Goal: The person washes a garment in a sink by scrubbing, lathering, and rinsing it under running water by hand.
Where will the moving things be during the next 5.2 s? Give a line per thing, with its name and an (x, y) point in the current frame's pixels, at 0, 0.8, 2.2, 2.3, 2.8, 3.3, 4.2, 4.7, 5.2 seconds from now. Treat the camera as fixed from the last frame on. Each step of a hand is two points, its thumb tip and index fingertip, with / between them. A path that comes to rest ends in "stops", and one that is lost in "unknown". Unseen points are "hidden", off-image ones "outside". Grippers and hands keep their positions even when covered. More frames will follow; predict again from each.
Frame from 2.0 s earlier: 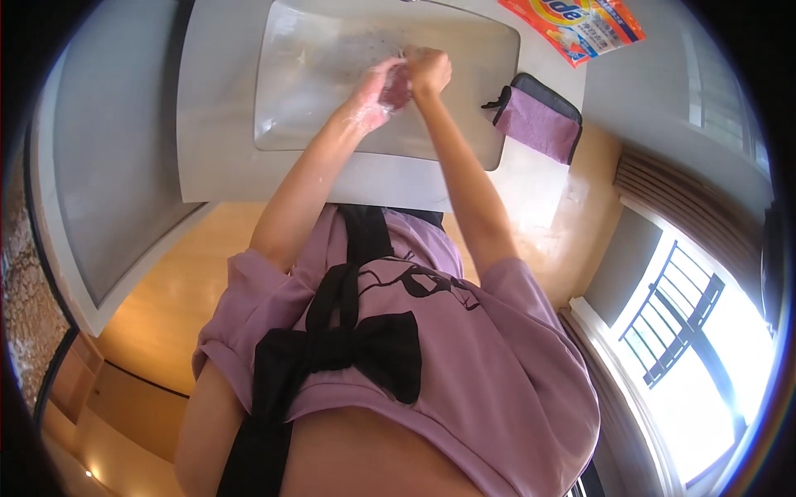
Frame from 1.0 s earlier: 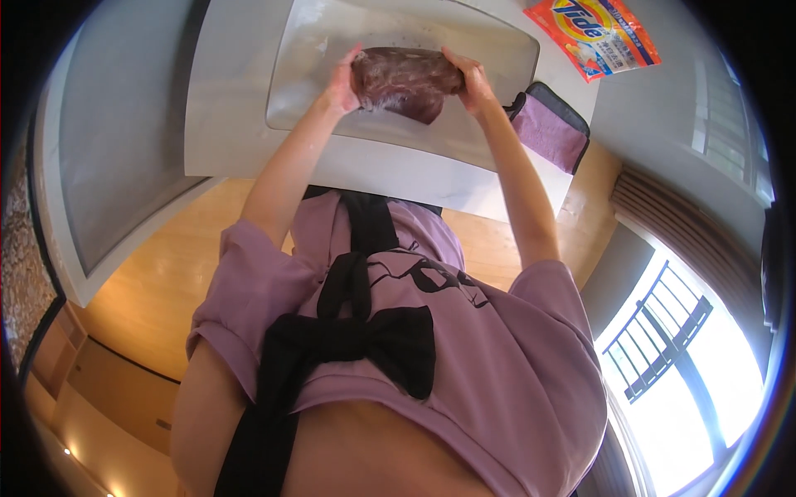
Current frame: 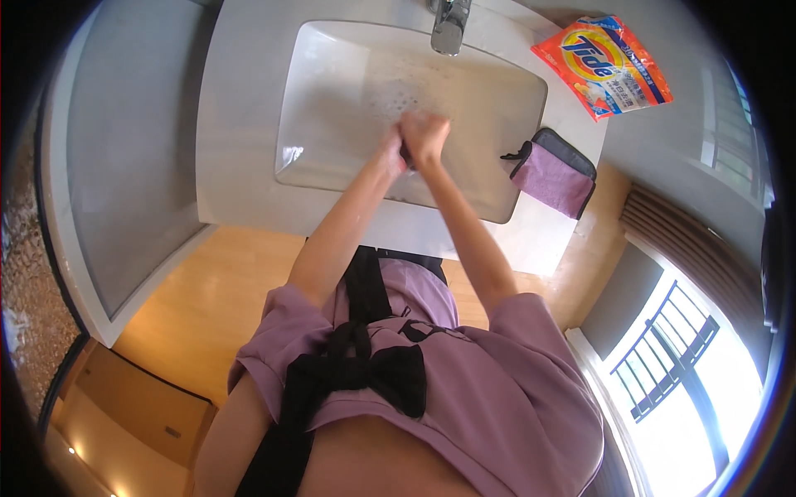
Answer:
maroon garment: (407, 149) (395, 151) (423, 126) (400, 120) (406, 131) (412, 129) (389, 124) (410, 141) (404, 147)
left hand: (391, 117)/(413, 123) (412, 128)/(412, 151) (410, 106)/(426, 113) (399, 105)/(416, 108) (411, 110)/(419, 122) (406, 124)/(408, 132) (385, 96)/(394, 114) (409, 108)/(417, 117) (411, 114)/(420, 123)
right hand: (395, 115)/(408, 117) (395, 146)/(404, 137) (413, 111)/(425, 114) (399, 116)/(410, 116) (421, 111)/(426, 115) (444, 94)/(442, 99) (381, 130)/(388, 140) (410, 103)/(411, 110) (410, 104)/(408, 111)

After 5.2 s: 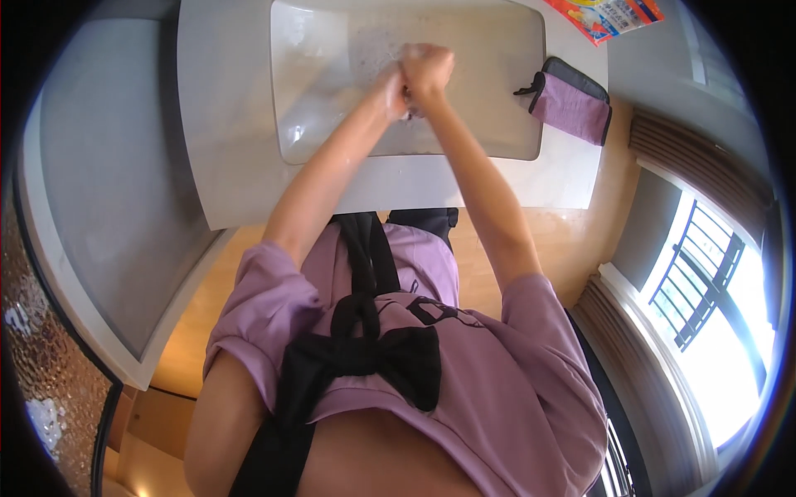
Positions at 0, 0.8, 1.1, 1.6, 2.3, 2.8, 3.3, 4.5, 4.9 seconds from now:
maroon garment: (408, 99) (437, 105) (443, 82) (462, 24) (416, 44) (414, 81) (426, 82) (406, 95) (388, 60)
left hand: (407, 65)/(418, 72) (423, 106)/(437, 71) (429, 86)/(421, 73) outside (344, 9)/(327, 3) (406, 38)/(427, 54) (438, 61)/(441, 76) (395, 53)/(395, 71) (410, 57)/(414, 70)
right hand: (403, 53)/(402, 61) (458, 113)/(439, 90) (480, 90)/(482, 66) (610, 38)/(601, 31) (523, 28)/(519, 28) (412, 28)/(415, 43) (437, 26)/(433, 42) (376, 58)/(398, 78) (382, 49)/(396, 56)

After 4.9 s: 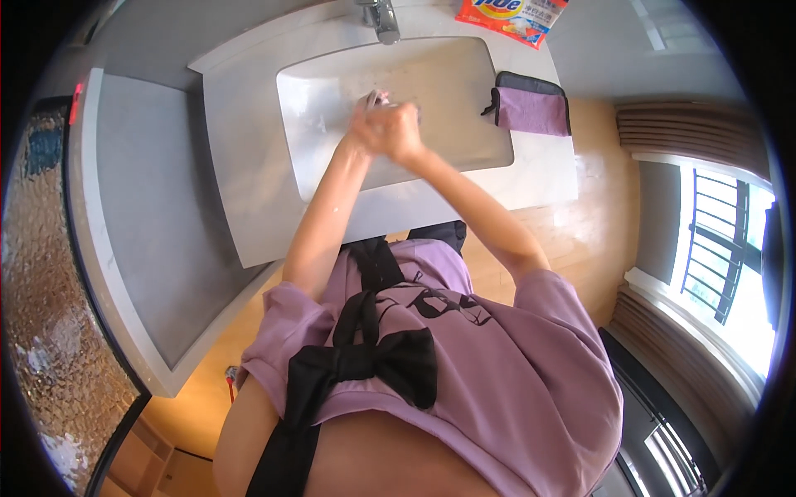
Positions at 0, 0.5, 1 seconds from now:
maroon garment: (379, 106) (379, 110) (399, 98)
left hand: (393, 99)/(398, 108) (371, 90)/(384, 96) (395, 128)/(389, 121)
right hand: (374, 99)/(386, 103) (361, 95)/(371, 97) (386, 51)/(403, 66)

